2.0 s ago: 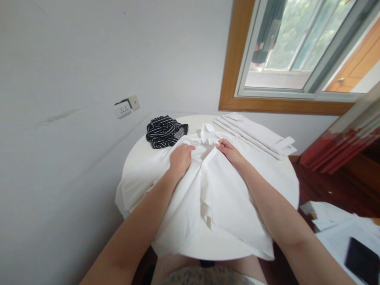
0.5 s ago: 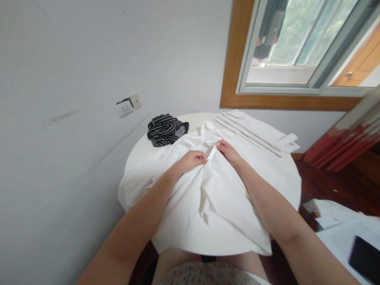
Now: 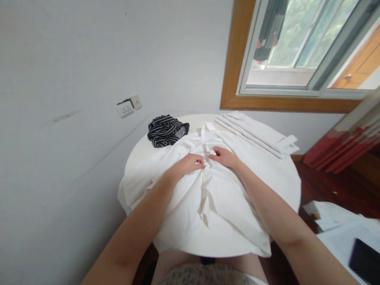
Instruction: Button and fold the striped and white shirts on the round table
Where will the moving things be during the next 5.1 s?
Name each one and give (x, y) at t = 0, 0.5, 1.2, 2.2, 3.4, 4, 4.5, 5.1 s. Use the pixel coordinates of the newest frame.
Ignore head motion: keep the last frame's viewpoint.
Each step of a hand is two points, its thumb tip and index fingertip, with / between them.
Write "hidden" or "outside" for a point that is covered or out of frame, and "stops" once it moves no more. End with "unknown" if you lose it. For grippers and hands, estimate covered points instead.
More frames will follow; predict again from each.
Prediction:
left hand: (205, 166)/(204, 167) (204, 164)/(204, 165) (205, 163)/(204, 164) (205, 161)/(206, 164) (208, 166)/(205, 166) (208, 167)/(207, 170) (203, 165)/(199, 174) (192, 142)/(187, 141)
right hand: (209, 155)/(214, 156) (217, 154)/(219, 152) (216, 154)/(219, 153) (219, 154)/(222, 152) (208, 169)/(211, 168) (212, 170)/(208, 170) (221, 147)/(220, 158) (217, 162)/(213, 167)

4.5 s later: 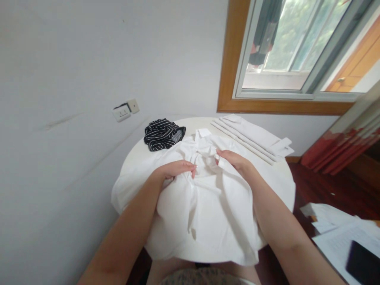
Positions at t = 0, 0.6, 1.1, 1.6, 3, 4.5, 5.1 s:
white button-up shirt: (203, 194) (202, 195) (204, 197) (203, 196) (128, 140) (153, 134) (153, 134)
left hand: (197, 170)/(194, 179) (188, 146)/(183, 145) (192, 153)/(190, 152) (205, 106)/(205, 110) (59, 73)/(66, 72) (188, 144)/(187, 132) (184, 153)/(185, 146)
right hand: (215, 151)/(215, 162) (210, 167)/(207, 171) (216, 147)/(223, 144) (209, 128)/(206, 123) (225, 91)/(225, 91) (258, 142)/(260, 138) (271, 142)/(269, 143)

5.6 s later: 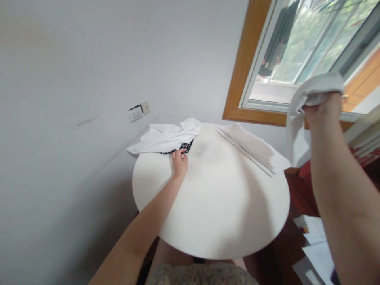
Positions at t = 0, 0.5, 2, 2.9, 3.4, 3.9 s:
white button-up shirt: (302, 111) (217, 178) (206, 166) (212, 204) (238, 206) (227, 223)
left hand: (184, 156)/(186, 150) (181, 155)/(182, 149) (164, 154)/(163, 158) (189, 186)/(187, 188) unknown
right hand: (323, 89)/(312, 82) (212, 162)/(204, 153) (254, 182)/(252, 181) (244, 184)/(244, 184) outside/(255, 260) (256, 131)/(253, 123)

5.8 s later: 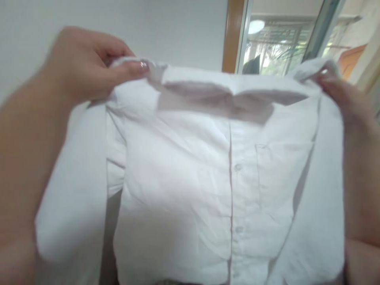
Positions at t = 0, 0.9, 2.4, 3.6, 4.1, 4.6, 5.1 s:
white button-up shirt: (214, 198) (206, 203) (207, 209) (207, 206) stops
left hand: (131, 59)/(130, 67) (201, 162)/(205, 158) (203, 166)/(207, 158) (206, 163)/(206, 165) stops
right hand: (318, 76)/(305, 81) (216, 172)/(212, 164) (210, 164)/(208, 163) (207, 162)/(207, 162) stops

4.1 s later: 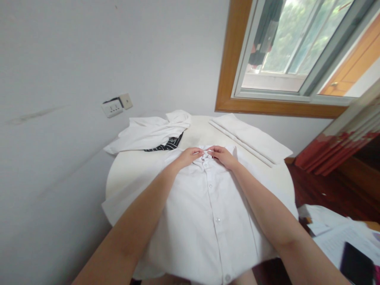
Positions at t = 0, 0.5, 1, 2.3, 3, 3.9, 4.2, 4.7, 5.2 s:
left hand: (205, 154)/(205, 155) (204, 155)/(205, 156) (206, 156)/(204, 157) (208, 158)/(210, 158) (207, 155)/(208, 155) (215, 173)/(215, 172) (215, 172)/(216, 171) (213, 178)/(212, 181) (219, 209)/(218, 200)
right hand: (208, 153)/(207, 153) (208, 152)/(207, 152) (208, 153)/(206, 154) (221, 141)/(223, 144) (223, 140)/(224, 144) (230, 141)/(231, 142) (231, 140)/(233, 142) unknown

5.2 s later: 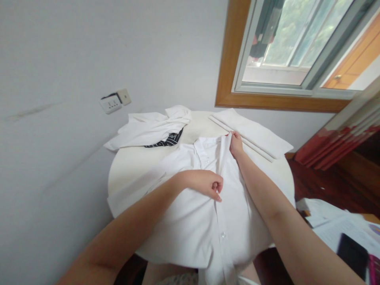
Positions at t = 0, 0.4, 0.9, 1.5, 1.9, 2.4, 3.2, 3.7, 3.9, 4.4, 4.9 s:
white button-up shirt: (211, 204) (211, 198) (213, 195) (212, 198) (211, 198) (213, 199) (213, 202) (215, 202) (215, 200) (216, 197) (217, 196)
left hand: (220, 203)/(218, 193) (206, 175)/(208, 169) (205, 163)/(209, 160) (214, 163)/(216, 161) (211, 157)/(212, 158) (212, 158)/(214, 156) (215, 164)/(214, 166) (219, 167)/(224, 163) (221, 166)/(224, 163) (222, 161)/(222, 161) (221, 160)/(223, 160)
right hand: (230, 131)/(230, 134) (229, 124)/(227, 126) (214, 132)/(212, 127) (219, 160)/(215, 154) (216, 159)/(216, 160) (220, 156)/(218, 159) (231, 147)/(229, 152) (239, 143)/(235, 147) (236, 144)/(233, 148) (244, 142)/(241, 145) (245, 141)/(241, 145)

